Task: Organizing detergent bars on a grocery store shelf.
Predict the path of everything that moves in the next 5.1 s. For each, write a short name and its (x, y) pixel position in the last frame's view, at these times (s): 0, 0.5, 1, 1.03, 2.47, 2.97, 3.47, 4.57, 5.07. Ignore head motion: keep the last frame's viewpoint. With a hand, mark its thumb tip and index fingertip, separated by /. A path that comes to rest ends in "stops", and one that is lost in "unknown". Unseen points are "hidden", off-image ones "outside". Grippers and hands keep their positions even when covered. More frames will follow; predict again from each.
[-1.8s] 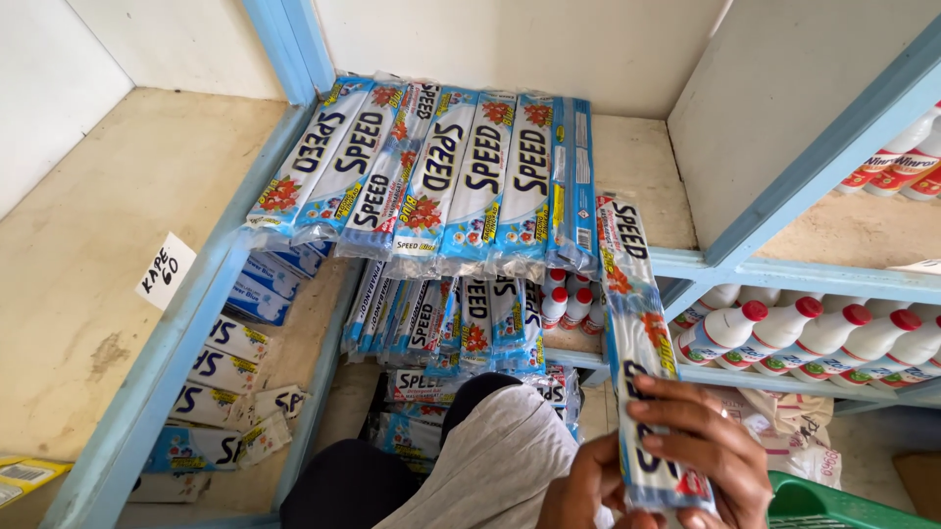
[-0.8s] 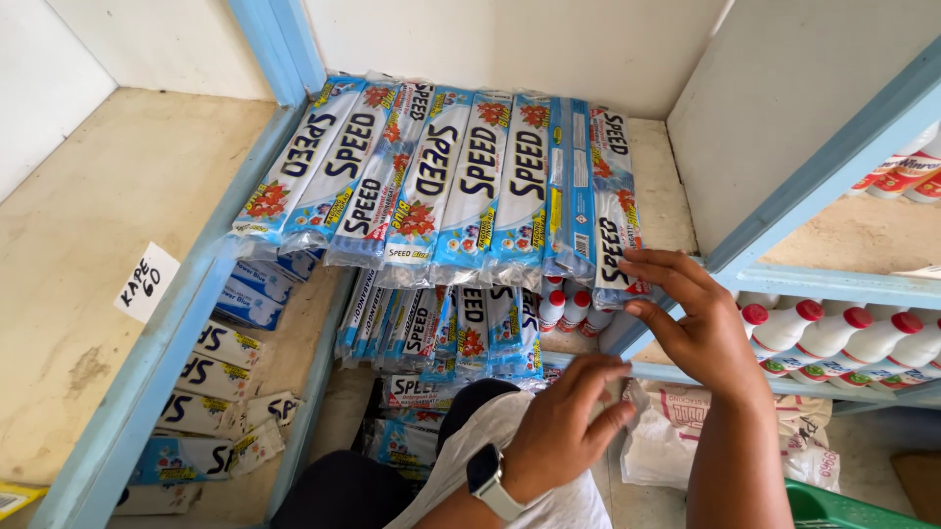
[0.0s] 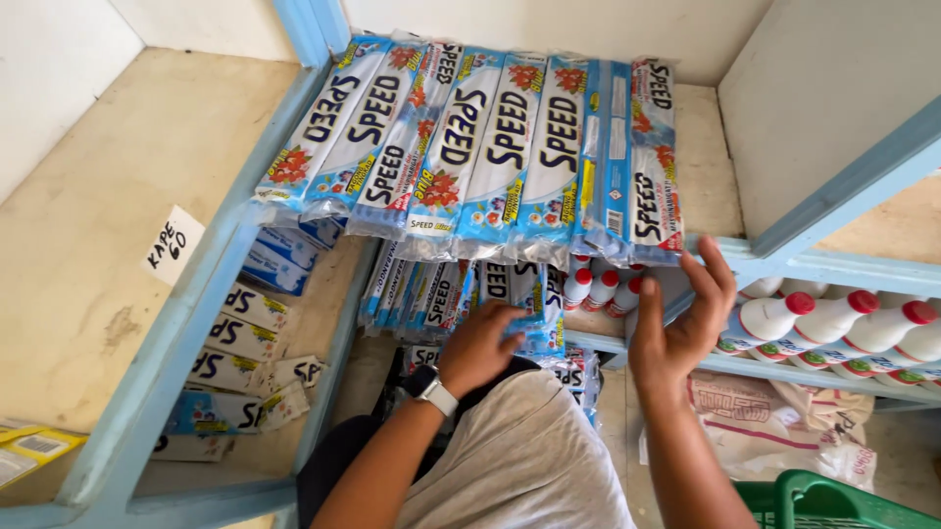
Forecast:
white and red Speed detergent bar: hidden hidden hidden hidden (656, 382) (714, 332) (695, 267) (693, 164) (692, 179)
left hand: (521, 338)/(523, 314) (454, 330)/(435, 302) (461, 321)/(458, 310) (458, 319)/(457, 315) unknown
right hand: (638, 280)/(660, 253) (447, 337)/(445, 310) (476, 323)/(482, 300) (477, 322)/(484, 300) (722, 438)/(682, 347) (770, 492)/(739, 395) (712, 434)/(718, 364) (680, 270)/(686, 230) (454, 419)/(446, 399)

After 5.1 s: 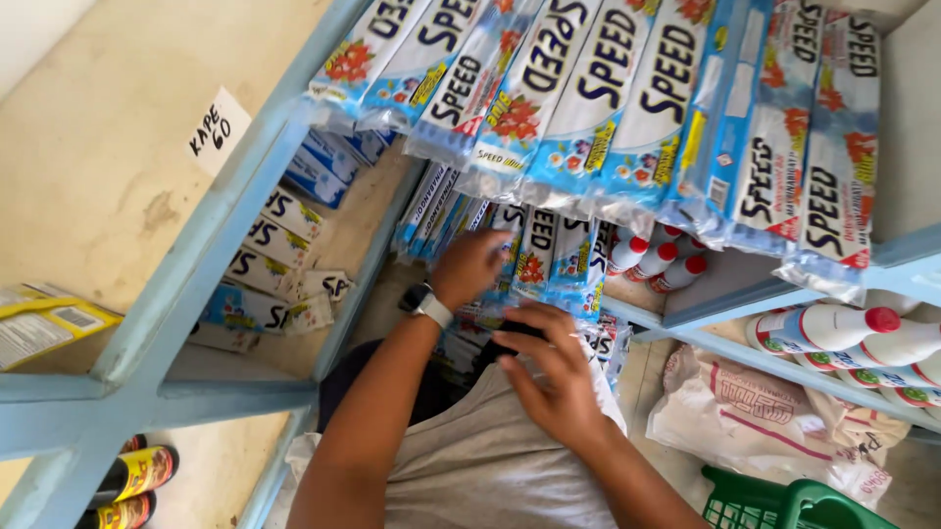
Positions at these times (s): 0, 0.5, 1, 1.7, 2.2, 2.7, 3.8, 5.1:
blue Speed detergent bar: hidden hidden (461, 212) (462, 313) (676, 393) (763, 356) (856, 266) (883, 147)
left hand: (505, 256)/(510, 238) (471, 256)/(455, 231) (473, 232)/(455, 228) (395, 345)/(401, 325) unknown
right hand: (507, 355)/(506, 334) (464, 359)/(458, 332) (469, 353)/(465, 330) (506, 358)/(502, 346) (634, 499)/(610, 416) (869, 438)/(719, 354) (873, 422)/(859, 384) (863, 296)/(886, 244)

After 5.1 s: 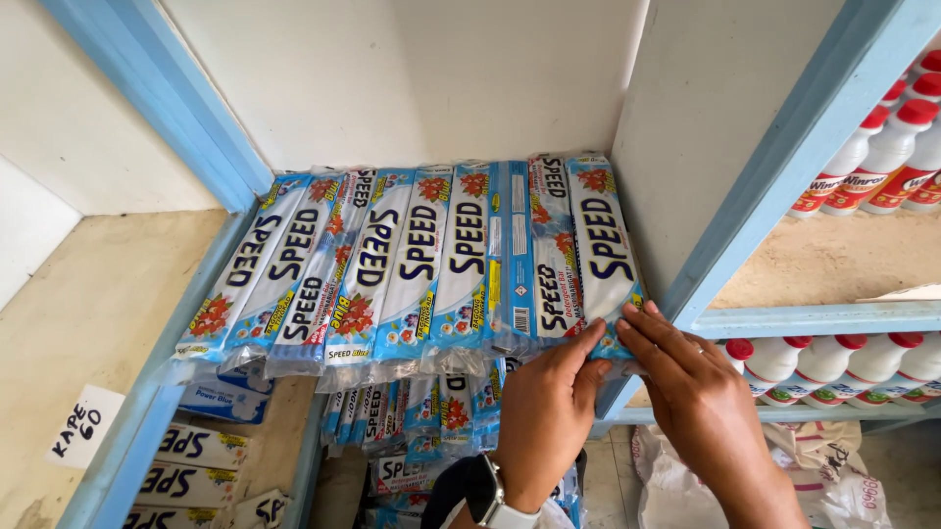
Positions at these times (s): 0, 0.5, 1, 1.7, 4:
left hand: (604, 366)/(601, 323) (596, 356)/(591, 310) (604, 346)/(595, 326) (478, 430)/(487, 413) outside
right hand: (640, 365)/(624, 325) (636, 355)/(617, 312) (666, 355)/(647, 327) (528, 520)/(533, 486) (562, 508)/(564, 490)

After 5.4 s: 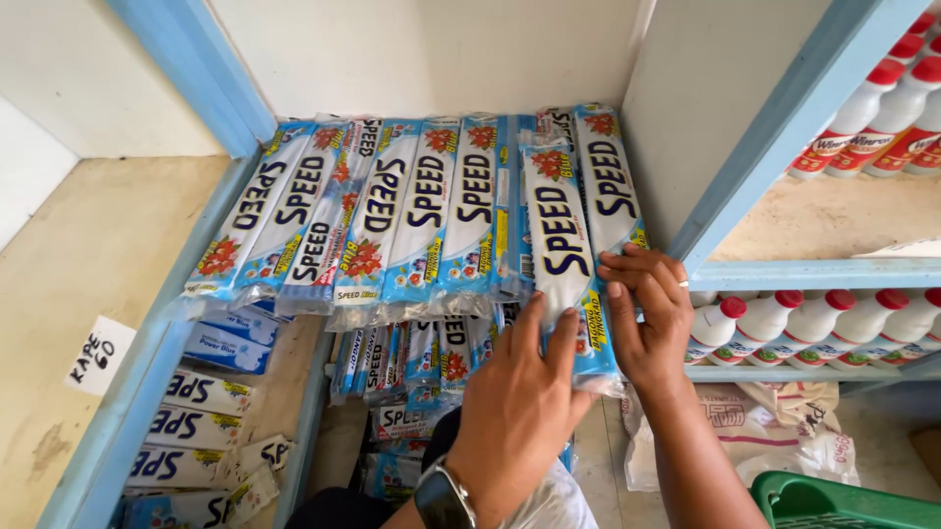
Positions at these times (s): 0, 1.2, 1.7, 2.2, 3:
blue Speed detergent bar: (565, 257) (573, 201) (572, 191) (566, 200) (557, 199)
left hand: (601, 399)/(569, 314) (584, 308)/(582, 257) (577, 301)/(577, 241) (572, 293)/(569, 248) (354, 365)/(339, 349)
right hand: (617, 279)/(607, 270) (616, 266)/(623, 270) (622, 271)/(619, 263) (615, 309)/(609, 282) (393, 507)/(381, 487)

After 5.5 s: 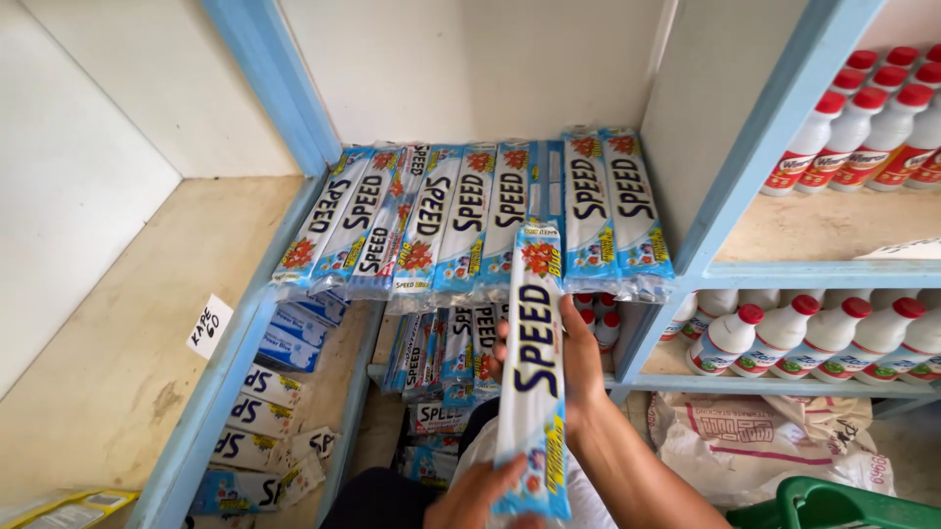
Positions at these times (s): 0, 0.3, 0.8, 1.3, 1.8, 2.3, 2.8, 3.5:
blue Speed detergent bar: (534, 367) (544, 346) (560, 254) (563, 222) (564, 209) (559, 212) (568, 218) (568, 218)
left hand: outside/(509, 488) (534, 455)/(526, 405) (534, 354)/(537, 303) (547, 307)/(545, 264) (562, 293)/(547, 247) (560, 296)/(546, 248) (559, 308)/(565, 274) (440, 383)/(432, 363)
right hand: (565, 294)/(511, 307) (582, 363)/(568, 337) (564, 364)/(551, 337) (563, 320)/(554, 297) (581, 280)/(601, 240) (576, 275)/(595, 243) (567, 294)/(583, 260) (442, 456)/(432, 399)

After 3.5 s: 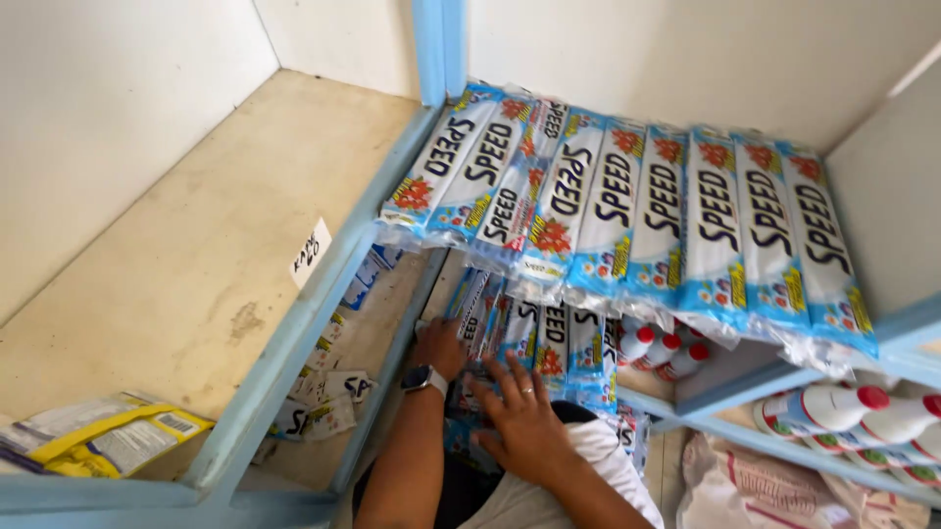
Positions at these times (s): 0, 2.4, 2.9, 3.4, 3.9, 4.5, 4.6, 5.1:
blue Speed detergent bar: hidden (602, 376) (619, 359) (650, 287) (660, 268) (662, 210) (664, 206) (663, 191)
right hand: (473, 431)/(474, 369) (620, 315)/(588, 287) (639, 307)/(602, 301) (645, 336)/(596, 320) (646, 392)/(661, 308) (637, 323)/(650, 268) (639, 316)/(651, 264) (638, 283)/(653, 247)

